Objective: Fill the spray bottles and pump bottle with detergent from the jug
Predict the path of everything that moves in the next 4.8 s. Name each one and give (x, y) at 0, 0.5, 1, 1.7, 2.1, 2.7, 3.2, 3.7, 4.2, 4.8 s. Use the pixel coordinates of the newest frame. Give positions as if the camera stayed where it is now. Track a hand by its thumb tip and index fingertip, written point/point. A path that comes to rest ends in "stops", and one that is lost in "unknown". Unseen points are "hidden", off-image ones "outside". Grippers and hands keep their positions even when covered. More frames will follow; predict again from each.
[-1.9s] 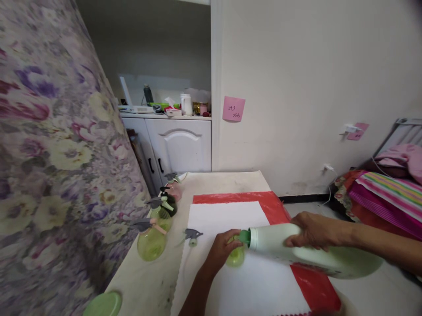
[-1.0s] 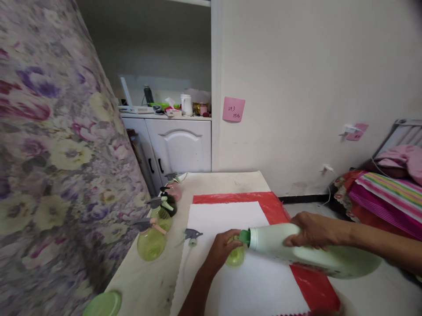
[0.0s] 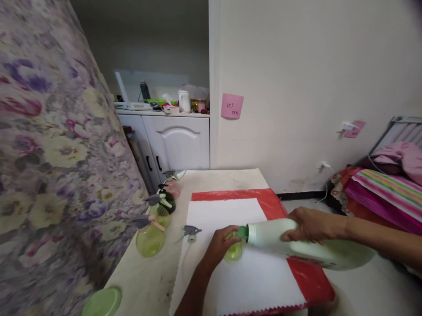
pale green detergent jug: (306, 245) (306, 244) (306, 244) (306, 243) (306, 244) (306, 246) (305, 255) (288, 226) (267, 208) (265, 211)
left hand: (240, 239)/(245, 230) (239, 239)/(245, 229) (240, 239)/(245, 229) (240, 239)/(245, 230) (240, 238)/(245, 230) (240, 238)/(244, 232) (241, 236)/(244, 229) (234, 228)/(237, 220) (218, 248)/(218, 242) (203, 259)/(201, 252)
right hand: (285, 238)/(297, 238) (285, 238)/(298, 238) (285, 238)/(299, 239) (285, 238)/(299, 239) (285, 238)/(299, 238) (286, 240)/(299, 241) (290, 242)/(299, 245) (307, 213)/(315, 232) (290, 207)/(284, 221) (289, 222)/(285, 220)

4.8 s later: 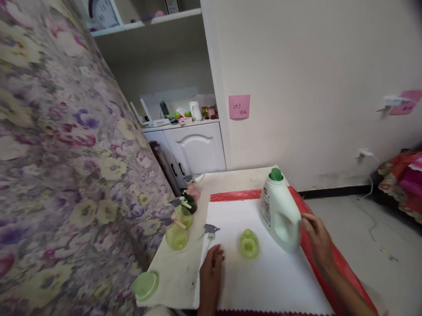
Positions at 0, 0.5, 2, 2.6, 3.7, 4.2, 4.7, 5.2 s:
yellow-green spray bottle body: (249, 244) (249, 245) (250, 244) (252, 244) (256, 259) (263, 279) (266, 278) (262, 279)
gray spray head with green trigger: (210, 230) (210, 229) (233, 203) (243, 218) (243, 226) (237, 233) (237, 230) (233, 231)
left hand: (219, 254)/(219, 248) (215, 235)/(212, 233) (240, 212)/(234, 206) (251, 230)/(246, 223) (250, 244)/(247, 232) (246, 255)/(243, 235) (248, 253)/(247, 234) (242, 253)/(244, 240)
right hand: (304, 223)/(302, 220) (251, 259)/(258, 232) (250, 257)/(255, 233) (248, 256)/(255, 232) (256, 280)/(258, 241) (260, 303)/(263, 255) (261, 299)/(265, 251) (258, 301)/(260, 252)

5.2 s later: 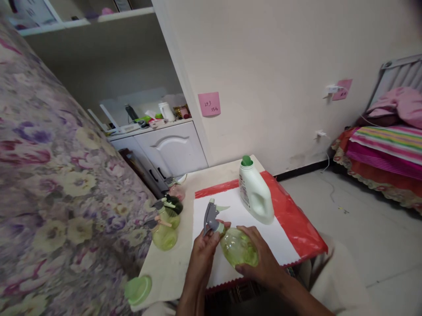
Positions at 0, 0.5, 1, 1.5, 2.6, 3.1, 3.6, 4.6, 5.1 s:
yellow-green spray bottle body: (239, 248) (236, 246) (236, 247) (234, 248) (235, 262) (235, 258) (233, 260) (229, 254) (233, 267)
gray spray head with green trigger: (211, 217) (210, 216) (211, 215) (208, 214) (210, 216) (211, 214) (209, 219) (201, 220) (208, 231)
left hand: (219, 233)/(222, 222) (217, 229)/(219, 220) (217, 228)/(221, 222) (215, 226)/(219, 221) (213, 230)/(220, 225) (214, 227)/(219, 221) (214, 228)/(220, 226) (207, 229)/(213, 224) (212, 240)/(220, 234)
right hand: (237, 267)/(237, 229) (235, 262)/(235, 229) (236, 263)/(238, 231) (233, 266)/(235, 232) (244, 251)/(228, 243) (243, 250)/(228, 238) (240, 261)/(229, 239) (240, 239)/(223, 239) (232, 239)/(216, 251)

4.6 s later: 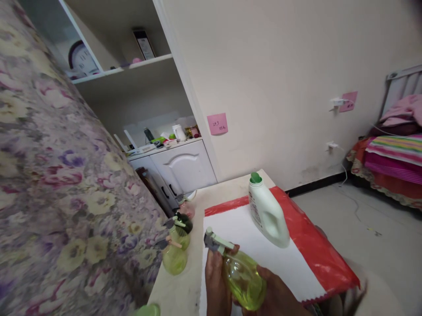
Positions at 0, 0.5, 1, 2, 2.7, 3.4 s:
yellow-green spray bottle body: (244, 280) (249, 297) (248, 305) (263, 305) (265, 312) (266, 311)
gray spray head with green trigger: (213, 241) (221, 252) (227, 257) (239, 266) (239, 269) (235, 270)
left hand: (220, 251)/(225, 245) (226, 263)/(233, 257) unknown
right hand: (255, 263)/(237, 262) (246, 263)/(230, 277) (249, 261)/(223, 288) (262, 275)/outside (262, 276)/outside (266, 278)/outside

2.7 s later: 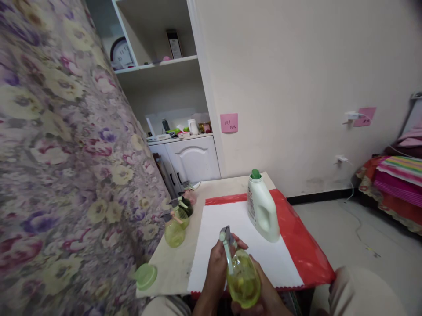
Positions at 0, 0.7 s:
left hand: (235, 243)/(238, 239) (236, 243)/(245, 247)

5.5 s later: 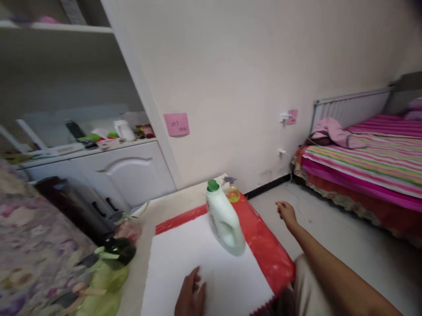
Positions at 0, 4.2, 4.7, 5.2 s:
yellow spray bottle with peach trigger: (92, 304) (92, 304) outside outside
left hand: (205, 283)/(202, 271) outside outside outside

